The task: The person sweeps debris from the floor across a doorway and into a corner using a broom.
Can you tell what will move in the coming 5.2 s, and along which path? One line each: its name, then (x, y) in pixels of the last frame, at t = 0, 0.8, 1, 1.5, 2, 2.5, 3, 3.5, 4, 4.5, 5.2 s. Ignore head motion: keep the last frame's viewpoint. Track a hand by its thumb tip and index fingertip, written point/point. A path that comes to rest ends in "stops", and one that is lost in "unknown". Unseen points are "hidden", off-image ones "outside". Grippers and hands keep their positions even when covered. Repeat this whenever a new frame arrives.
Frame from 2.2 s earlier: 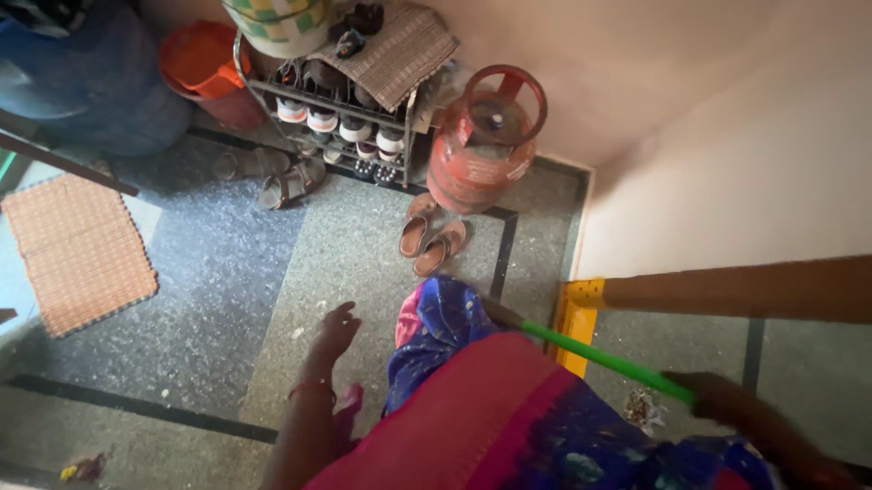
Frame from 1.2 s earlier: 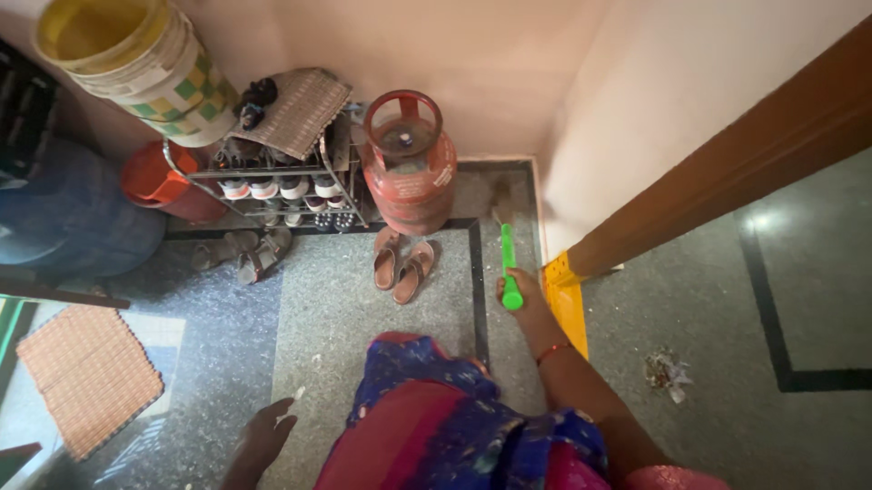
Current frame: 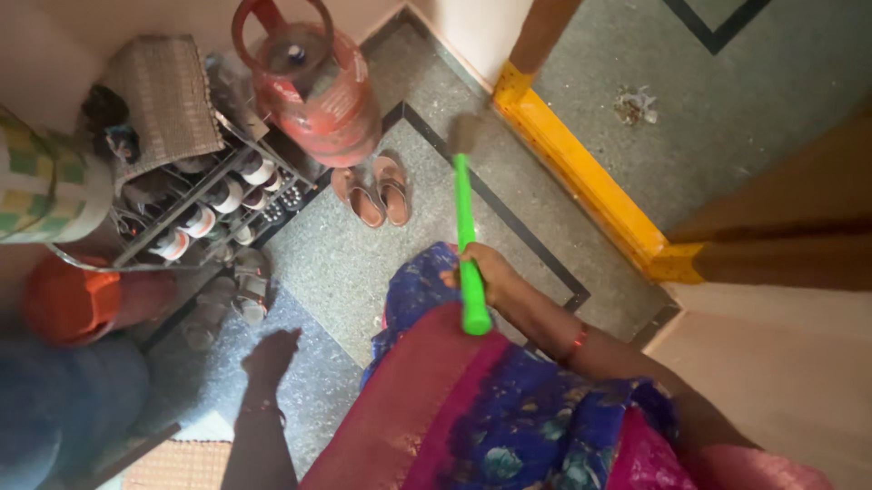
grass broom with green handle: (465, 204) (579, 310) (584, 323) (492, 281) (567, 344) (575, 304) (630, 341) (607, 369) (590, 328) (545, 354) (525, 264)
left hand: (297, 331)/(295, 345) (321, 362)/(315, 349) (324, 342)/(318, 325) (314, 329)/(309, 306) (327, 334)/(324, 308) (341, 327)/(340, 302) (353, 323)/(353, 286) (347, 327)/(351, 292) (343, 329)/(345, 297) (337, 334)/(336, 301) (356, 343)/(346, 306)
right hand: (468, 251)/(460, 255) (574, 344)/(566, 348) (558, 337)/(552, 341) (508, 342)/(505, 340) (527, 374)/(530, 376) (569, 347)/(565, 348) (595, 349)/(589, 351) (629, 366)/(628, 367) (560, 343)/(555, 345) (526, 338)/(522, 338) (553, 344)/(555, 320)

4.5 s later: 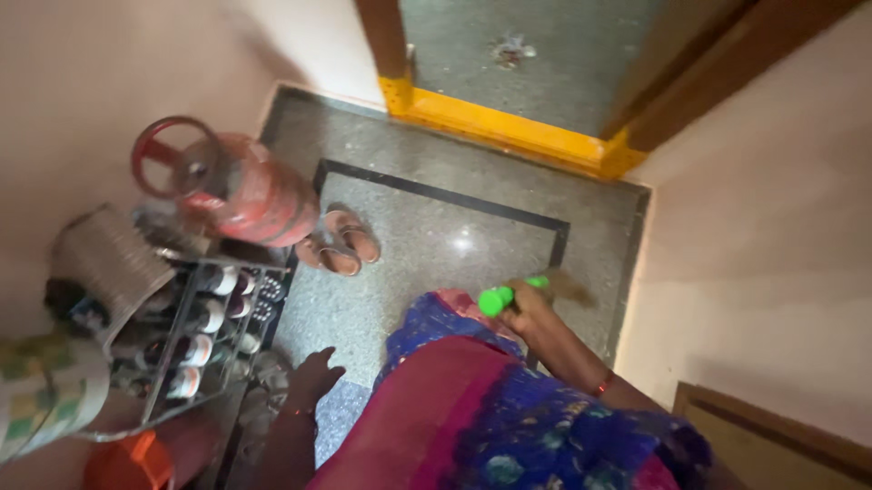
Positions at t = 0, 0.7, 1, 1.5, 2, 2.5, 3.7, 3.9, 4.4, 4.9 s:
grass broom with green handle: (531, 286) (474, 222) (517, 314) (458, 263) (455, 221) (411, 151) (292, 69) (308, 86) (374, 122) (413, 203)
left hand: (347, 367)/(334, 341) (366, 366)/(343, 340) (369, 387)/(350, 367) (364, 392)/(345, 378) (368, 450)/(349, 445) (333, 344)/(306, 341) (327, 241)/(292, 255) (331, 182)/(303, 188) (426, 195)/(424, 193) (486, 239)/(482, 230)
right hand: (508, 281)/(505, 284) (534, 274)/(528, 254) (530, 321)/(528, 312) (587, 257)/(554, 232) (545, 219)/(517, 204) (541, 84)/(510, 72) (359, 39)/(340, 40) (362, 44)/(344, 48) (427, 46)/(404, 63) (466, 103)/(438, 116)

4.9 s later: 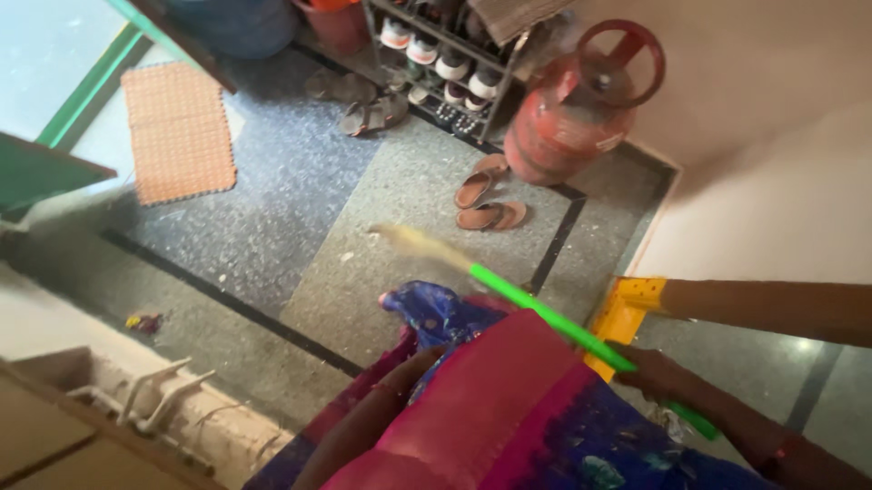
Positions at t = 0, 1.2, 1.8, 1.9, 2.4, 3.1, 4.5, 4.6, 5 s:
grass broom with green handle: (518, 295) (505, 252) (500, 233) (531, 206) (475, 233) (548, 202) (568, 291) (548, 314) (455, 360)
left hand: (463, 364)/(474, 361) (431, 354)/(437, 351) (457, 317)/(459, 312) (463, 310)/(465, 306) (507, 258)/(507, 255) (544, 216)/(544, 213) (488, 423)/(490, 408) (487, 429)/(486, 423) (492, 444)/(486, 430)
right hand: (617, 383)/(607, 346) (549, 316)/(544, 294) (588, 299)/(579, 275) (601, 281)/(593, 254) (596, 281)/(575, 266) (658, 278)/(643, 255) (621, 343)/(616, 336) (600, 361)/(600, 356) (553, 385)/(547, 377)

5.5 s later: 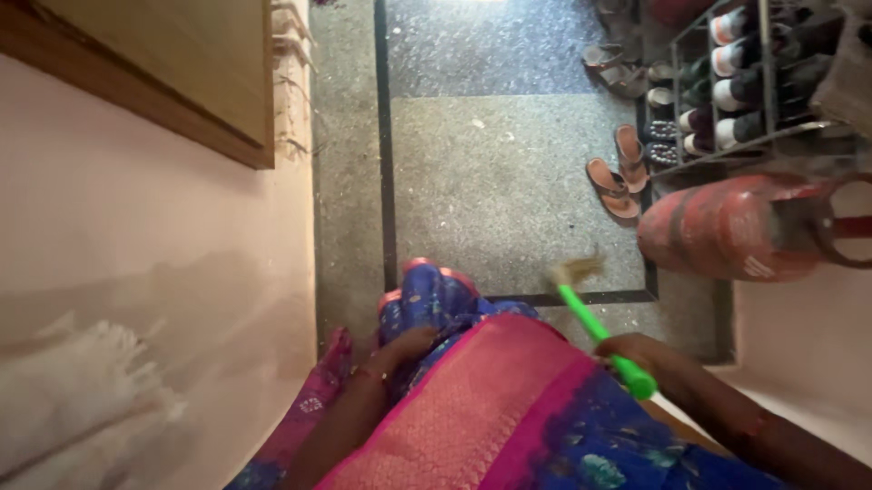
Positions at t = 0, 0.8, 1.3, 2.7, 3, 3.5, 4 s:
grass broom with green handle: (580, 310) (638, 282) (564, 229) (497, 276) (490, 208) (420, 327) (441, 303)
left hand: (449, 339)/(451, 338) (515, 382)/(518, 372) (550, 395)/(548, 385) (356, 324)/(338, 307) (305, 309)/(277, 286) (211, 312)/(135, 290) (159, 334)/(66, 328)
right hand: (597, 362)/(596, 363) (812, 326)/(794, 302) (648, 267)/(645, 249) (581, 272)/(567, 256) (588, 242)/(578, 215) (511, 308)/(498, 293) (556, 278)/(534, 260)

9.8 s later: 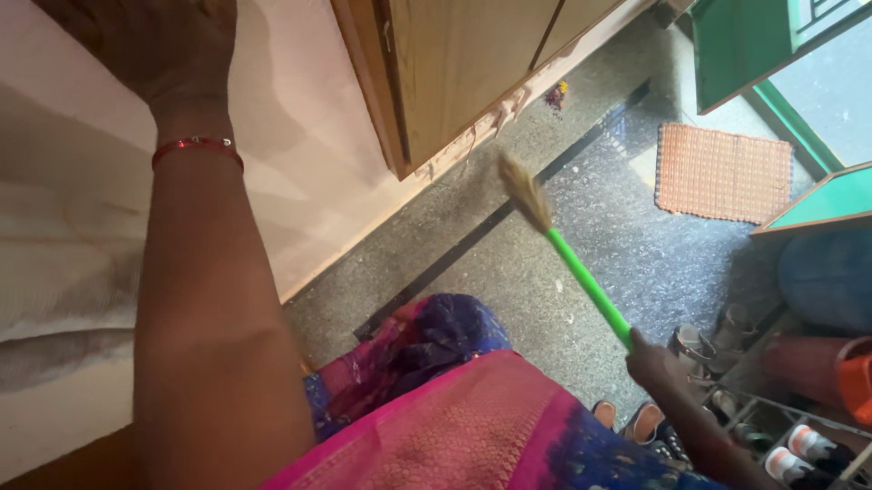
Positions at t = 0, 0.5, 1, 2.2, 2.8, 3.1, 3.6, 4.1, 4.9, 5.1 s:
grass broom with green handle: (572, 261) (532, 288) (548, 229) (601, 273) (564, 407) (488, 328) (587, 309) (535, 350) (635, 405) (633, 383)
right hand: (634, 349)/(640, 339) (605, 342)/(598, 319) (605, 314)/(609, 291) (639, 335)/(644, 346) (545, 395)/(564, 383) (459, 340)/(465, 344) (534, 367)/(534, 368) (489, 361)/(489, 361) (609, 388)/(607, 396) (594, 379)/(589, 382)

